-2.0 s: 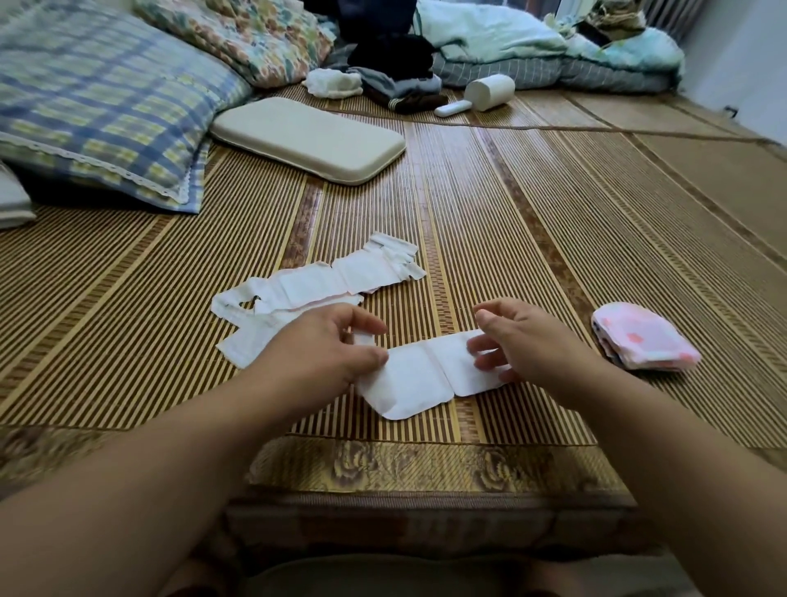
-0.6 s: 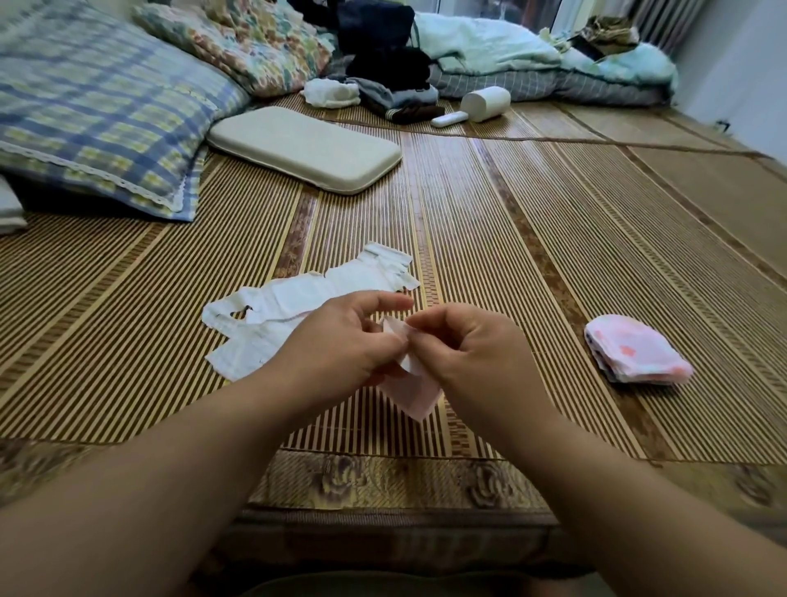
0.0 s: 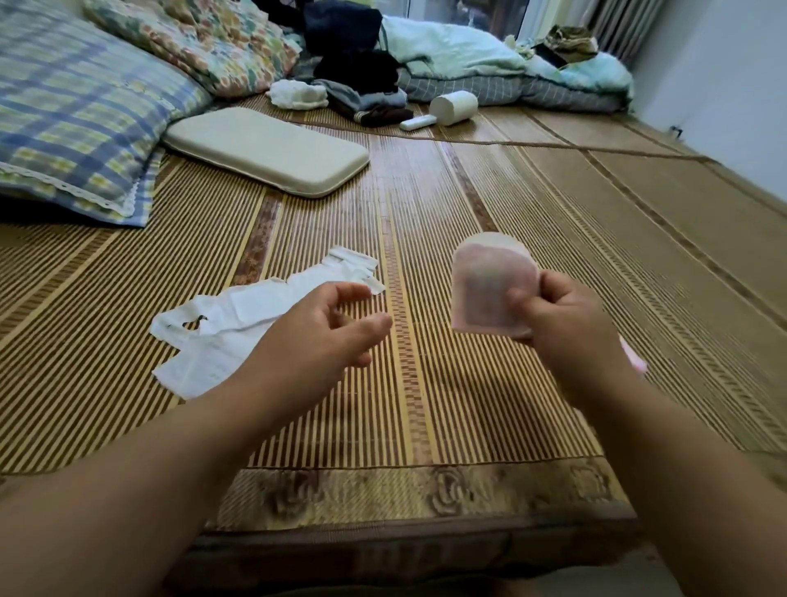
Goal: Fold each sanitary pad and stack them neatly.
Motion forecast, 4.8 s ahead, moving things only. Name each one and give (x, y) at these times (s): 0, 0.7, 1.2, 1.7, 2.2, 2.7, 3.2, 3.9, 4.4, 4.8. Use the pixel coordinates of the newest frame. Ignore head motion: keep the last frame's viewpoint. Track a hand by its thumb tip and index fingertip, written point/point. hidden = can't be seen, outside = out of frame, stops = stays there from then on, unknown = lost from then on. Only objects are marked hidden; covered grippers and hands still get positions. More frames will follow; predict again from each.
white and pink pad: (492, 286) (595, 337) stops
white and pink pad with slit ends: (277, 297) (277, 297) (285, 295) (264, 294) (295, 346) (327, 356) (353, 454) (415, 376) (392, 389) (391, 392)
left hand: (385, 312)/(373, 288) (390, 379)/(388, 352) (199, 329)/(183, 307) (187, 268)/(204, 271) (280, 271)/(293, 277) (315, 280)/(343, 311) (340, 390)/(370, 382) (286, 402)/(292, 395) (268, 358)/(258, 375) (364, 336)/(359, 355)
right hand: (508, 286)/(499, 295) (612, 331)/(623, 318) (441, 280)/(448, 258) (316, 332)/(322, 298) (323, 323)/(310, 336) (330, 343)/(329, 325) (401, 425)/(400, 399) (475, 371)/(482, 373) (489, 349)/(508, 355) (398, 327)/(403, 360)

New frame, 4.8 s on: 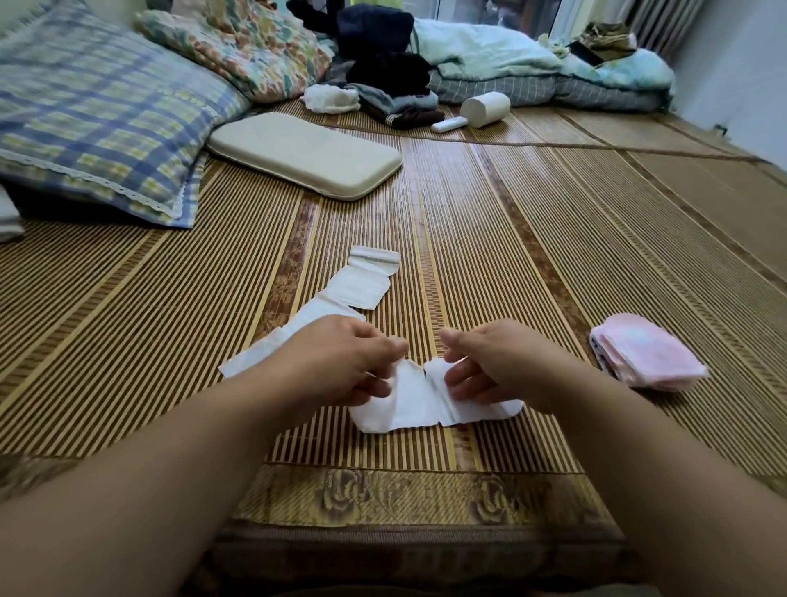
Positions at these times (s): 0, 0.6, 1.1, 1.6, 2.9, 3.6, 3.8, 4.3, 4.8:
white and pink pad with slit ends: (428, 395) (428, 392) (432, 368) (414, 367) (649, 340) stops
white and pink pad with flat ends: (341, 304) (341, 304) (341, 304) (341, 304) (340, 305) (356, 460) (357, 460) (382, 394) (358, 376)
left hand: (408, 340)/(401, 358) (356, 396)/(329, 393) (393, 358)/(395, 312) (400, 342)/(403, 329) (318, 358)/(278, 322) (258, 438)/(295, 386) (274, 430)/(288, 373) (286, 385)/(273, 397) (278, 355)/(274, 367)
right hand: (439, 331)/(442, 364) (489, 390)/(506, 394) (467, 332)/(479, 318) (418, 389)/(407, 322) (667, 316)/(708, 298) (434, 362)/(458, 352) (411, 452)/(447, 450) (475, 381)/(460, 376) (505, 350)/(502, 343)

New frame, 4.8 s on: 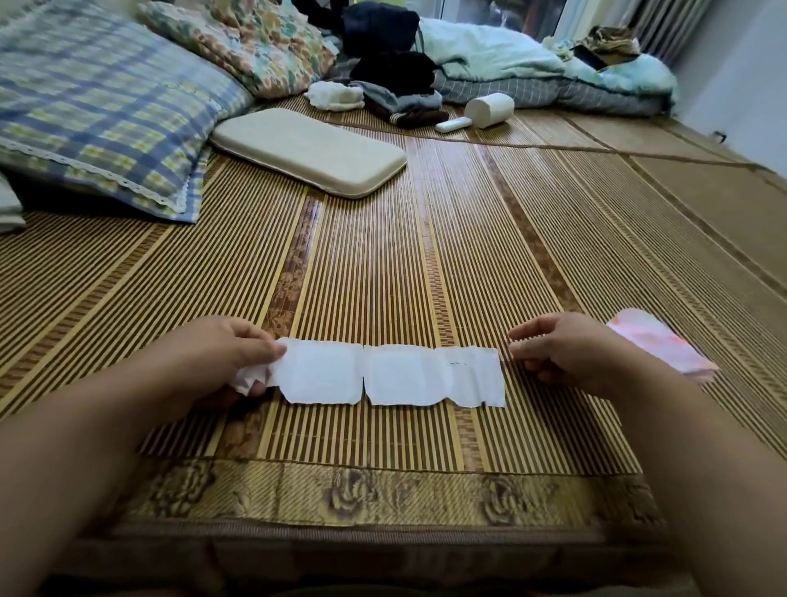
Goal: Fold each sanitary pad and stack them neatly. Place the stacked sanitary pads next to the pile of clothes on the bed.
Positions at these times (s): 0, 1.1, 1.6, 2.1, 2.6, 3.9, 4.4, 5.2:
white and pink pad with flat ends: (365, 374) (369, 374) (375, 373) (377, 371) (384, 354) (661, 333) (655, 335) (621, 348)
stack of folded pink pads: (662, 348) (662, 348) (662, 348) (662, 348) (662, 348) (662, 348) (657, 353) (623, 356)
left hand: (285, 352)/(281, 364) (266, 353)/(275, 311) (361, 308)/(362, 304) (304, 372)/(288, 376) (371, 352)/(371, 285) (482, 393)/(494, 356) (480, 397)/(493, 374) (455, 390)/(468, 371)
right hand: (511, 351)/(508, 344) (391, 335)/(399, 316) (434, 328)/(432, 310) (426, 372)/(450, 373) (395, 321)/(407, 285) (680, 329)/(683, 324) (661, 334)/(672, 337) (603, 350)/(623, 355)

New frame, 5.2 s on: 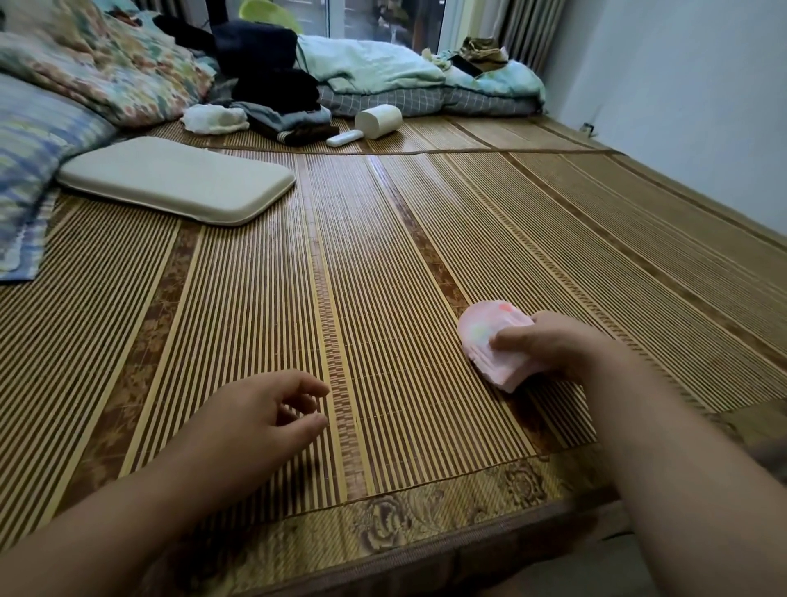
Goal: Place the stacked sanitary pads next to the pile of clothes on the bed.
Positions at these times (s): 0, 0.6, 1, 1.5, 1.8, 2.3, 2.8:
white and pink pad with flat ends: (497, 338) (411, 343) (278, 427) (266, 403) (209, 354) outside outside
stack of folded pink pads: (497, 346) (415, 339) (284, 408) (277, 396) (226, 361) outside outside
left hand: (330, 418)/(338, 396) (346, 423)/(335, 338) (289, 451)/(289, 358) (272, 403)/(266, 361) (210, 351)/(172, 276) outside outside
right hand: (484, 342)/(507, 343) (413, 355)/(429, 288) (283, 465)/(260, 346) (280, 410)/(309, 317) (264, 337)/(259, 335) outside outside

